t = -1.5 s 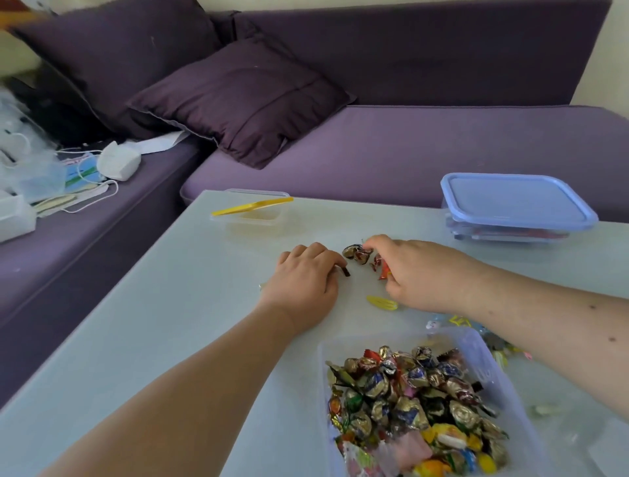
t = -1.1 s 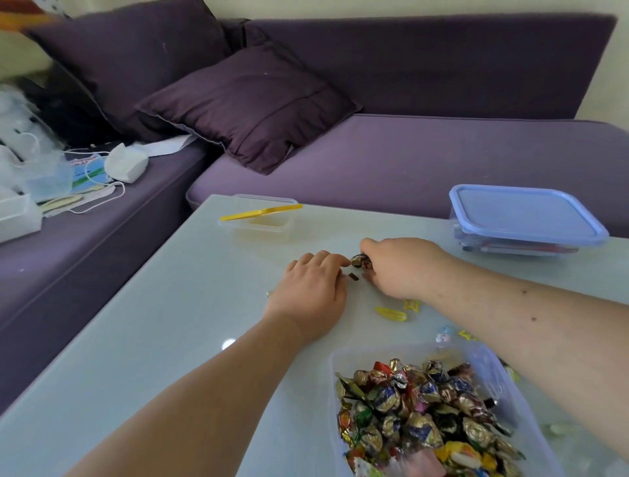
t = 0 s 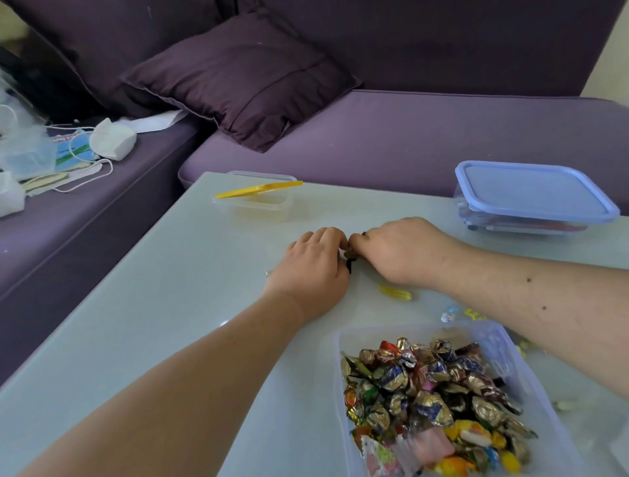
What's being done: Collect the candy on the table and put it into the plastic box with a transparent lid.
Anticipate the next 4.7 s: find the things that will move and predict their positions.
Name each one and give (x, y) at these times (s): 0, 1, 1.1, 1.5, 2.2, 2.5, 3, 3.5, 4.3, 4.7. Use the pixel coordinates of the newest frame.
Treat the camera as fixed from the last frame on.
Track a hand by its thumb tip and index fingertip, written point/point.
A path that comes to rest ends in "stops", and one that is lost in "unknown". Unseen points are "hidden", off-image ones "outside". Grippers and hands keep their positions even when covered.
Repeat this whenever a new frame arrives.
clear plastic candy box: (447, 408) (447, 408) (447, 408) (447, 408) (453, 412) (449, 421) (420, 404) (406, 388) (398, 375) (401, 375)
handful of red and gold candies: (358, 241) (516, 347) (505, 341) (487, 329) (416, 356) stops
handful of dark wrapped candies: (348, 264) (400, 328) (431, 370) (397, 379) hidden hidden hidden hidden hidden hidden
left hand: (336, 259)/(343, 251) (396, 325)/(392, 310) (423, 364)/(418, 350) (382, 409)/(375, 380) (362, 422)/(356, 400) (363, 409)/(348, 369) (333, 381)/(320, 326) (329, 329)/(326, 297) (332, 279)/(350, 297) (336, 299)/(346, 292)
right hand: (372, 246)/(360, 246) (573, 367)/(547, 352) (570, 364)/(546, 347) (515, 364)/(529, 348) (595, 352)/(558, 338) (574, 431)/(536, 380) (564, 418)/(540, 400) (536, 433)/(550, 427) (433, 265)/(428, 228) (444, 267)/(437, 255)

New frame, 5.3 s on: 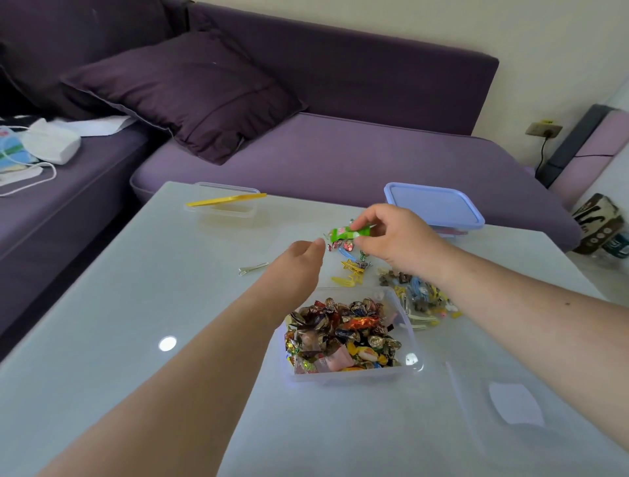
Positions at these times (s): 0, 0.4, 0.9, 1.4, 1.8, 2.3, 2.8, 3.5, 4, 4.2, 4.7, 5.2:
green wrapped candy: (348, 234) (312, 230) (307, 249) (300, 266) (301, 275) (304, 250) (323, 365) stops
dark green and gold candies: (364, 260) (364, 260) (364, 260) (367, 248) (364, 241) (372, 229) hidden hidden hidden hidden hidden hidden
gold wrapped candy: (335, 235) (335, 235) (335, 235) (335, 235) (335, 235) (335, 235) (335, 235) (335, 235) (353, 235) (360, 226) (317, 257) (406, 229)
pink foil candy: (343, 246) (343, 246) (343, 246) (343, 246) (343, 246) (343, 246) (343, 246) (343, 246) (336, 248) (317, 260) (308, 261) (391, 248)
left hand: (319, 236)/(322, 250) (303, 223)/(318, 231) (298, 239)/(302, 233) (289, 259)/(304, 252) (285, 268)/(304, 258) (296, 241)/(304, 237) (338, 302)/(346, 301) (292, 293)/(311, 301) (303, 289)/(308, 293) (312, 288)/(308, 281) (291, 281)/(292, 287) (313, 283)/(317, 282)
right hand: (352, 239)/(352, 229) (329, 244)/(325, 227) (389, 241)/(372, 235) (361, 257)/(356, 252) (360, 245)/(360, 232) (362, 232)/(363, 231) (380, 290)/(375, 286) (332, 244)/(324, 222) (344, 238)/(344, 239) (352, 228)/(348, 231) (307, 266)/(320, 257) (391, 221)/(394, 241)

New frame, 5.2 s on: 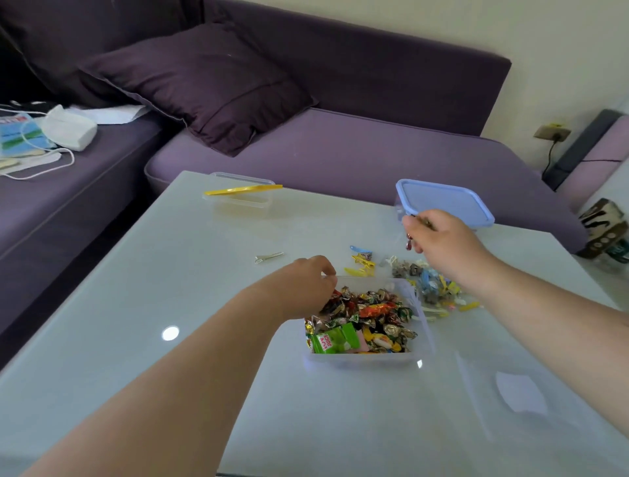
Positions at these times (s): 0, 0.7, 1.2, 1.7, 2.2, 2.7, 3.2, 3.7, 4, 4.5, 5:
clear plastic candy box: (366, 325) (373, 341) (392, 363) (400, 368) (434, 382) (433, 386) (436, 387) (469, 415) stops
transparent lid with label: (521, 393) (521, 393) (521, 393) (521, 393) (532, 397) (573, 348) (521, 386) (487, 389) (503, 353) (461, 375) (465, 382)
left hand: (330, 272)/(333, 272) (352, 322)/(342, 286) (394, 367)/(370, 308) (377, 364)/(378, 309) (403, 365)/(409, 323) (387, 360)/(408, 321) (377, 341)/(376, 316) (481, 413)/(396, 332) (428, 339)/(381, 329) (393, 354)/(351, 316) (401, 372)/(369, 333)
right hand: (408, 214)/(409, 234) (471, 327)/(475, 339) (439, 335)/(427, 303) (488, 366)/(484, 323) (510, 375)/(517, 347) (604, 320)/(593, 320) (541, 366)/(534, 361) (493, 418)/(482, 374) (519, 389)/(520, 350) (502, 399)/(487, 376) (487, 415)/(470, 331)

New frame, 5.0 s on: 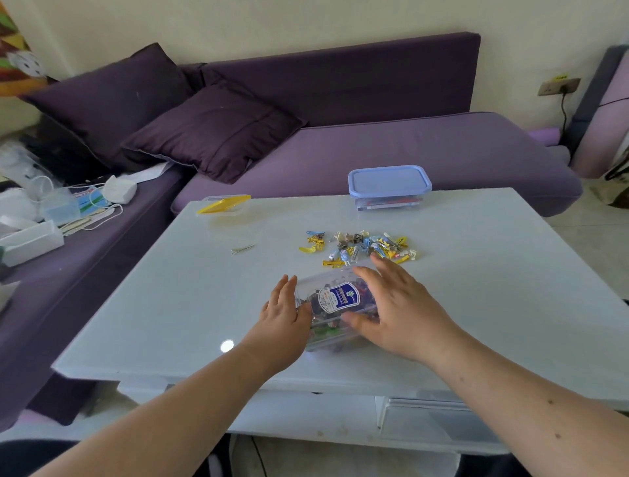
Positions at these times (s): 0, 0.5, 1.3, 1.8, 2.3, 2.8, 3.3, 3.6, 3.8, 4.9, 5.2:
clear plastic candy box: (339, 320) (337, 318) (348, 317) (351, 317) (354, 319) (423, 301) (484, 270) (481, 231) (475, 211) (477, 192) (477, 192)
transparent lid with label: (338, 298) (338, 300) (346, 298) (347, 299) (351, 299) (424, 285) (485, 252) (484, 215) (480, 198) (478, 178) (478, 178)
left hand: (301, 300)/(290, 282) (334, 347)/(321, 282) (342, 323)/(331, 279) (349, 321)/(321, 273) (350, 313)/(333, 277) (375, 301)/(376, 269) (410, 275)/(419, 252) (402, 209)/(420, 185) (397, 201)/(409, 174) (379, 204)/(382, 182) (280, 225)/(289, 229)
right hand: (345, 314)/(356, 267) (347, 338)/(355, 268) (364, 298)/(373, 258) (373, 292)/(381, 261) (360, 323)/(351, 295) (454, 314)/(451, 279) (471, 275)/(477, 244) (485, 240)/(481, 215) (482, 222)/(479, 199) (455, 210)/(449, 188) (379, 237)/(370, 238)

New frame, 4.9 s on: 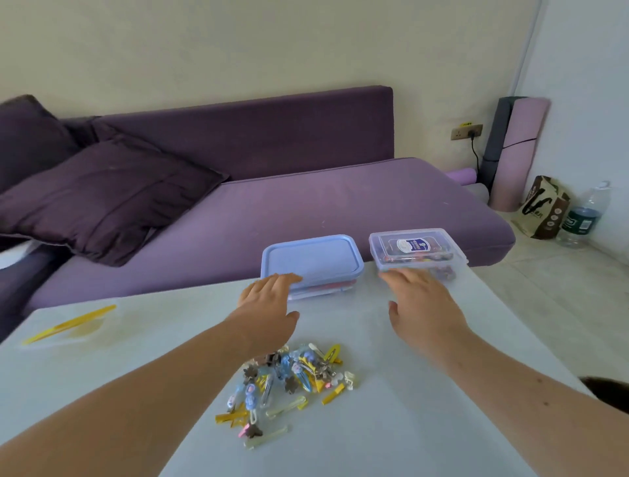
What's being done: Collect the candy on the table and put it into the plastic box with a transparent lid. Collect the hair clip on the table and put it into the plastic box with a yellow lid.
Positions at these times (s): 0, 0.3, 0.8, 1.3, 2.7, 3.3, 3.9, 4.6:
yellow lid: (71, 324) (71, 324) (71, 324) (72, 324) (112, 315) (125, 371) stops
small clear plastic box: (76, 332) (76, 332) (76, 332) (69, 334) outside outside outside outside
pale long hair clip: (79, 415) (79, 415) (79, 415) (79, 415) (79, 415) (84, 442) (289, 451) (318, 415)
left hand: (295, 306)/(298, 273) (125, 384)/(141, 390) outside outside outside outside outside (164, 468)/(199, 465)
right hand: (395, 302)/(383, 272) (292, 375)/(280, 377) (99, 469)/(93, 471) (75, 356)/(67, 331) (92, 317)/(98, 339) (96, 437)/(107, 432) (307, 456)/(310, 453) (297, 423)/(321, 340)

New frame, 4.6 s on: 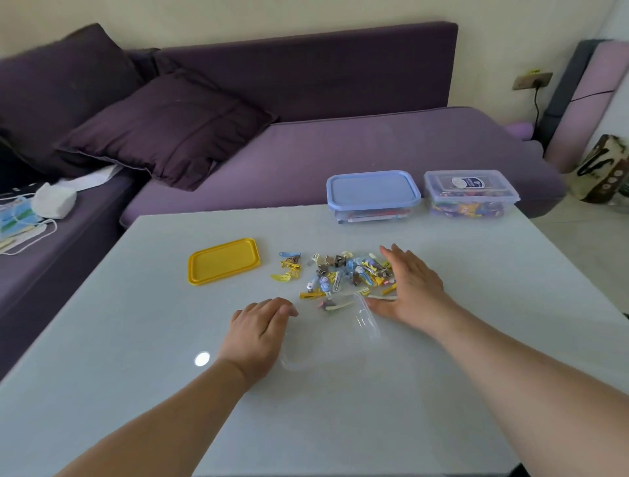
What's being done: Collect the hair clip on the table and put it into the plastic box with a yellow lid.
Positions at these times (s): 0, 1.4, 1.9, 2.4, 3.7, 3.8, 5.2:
small handful of hair clips: (322, 283) (334, 280) (335, 283) (337, 279) (334, 355) stops
handful of blue and yellow hair clips: (375, 272) (375, 266) (377, 271) (374, 272) (334, 284) (322, 317) (368, 375)
left hand: (281, 306)/(296, 315) (337, 297)/(333, 261) (341, 295)/(338, 276) (329, 279)/(340, 278) (300, 339)/(302, 307) (298, 346)/(294, 312) (330, 296)/(299, 251)
right hand: (364, 301)/(383, 247) (383, 272)/(382, 256) (378, 271)/(384, 269) (372, 276)/(377, 268) (333, 287)/(338, 293) (316, 320)/(319, 321) (355, 304)/(363, 247)

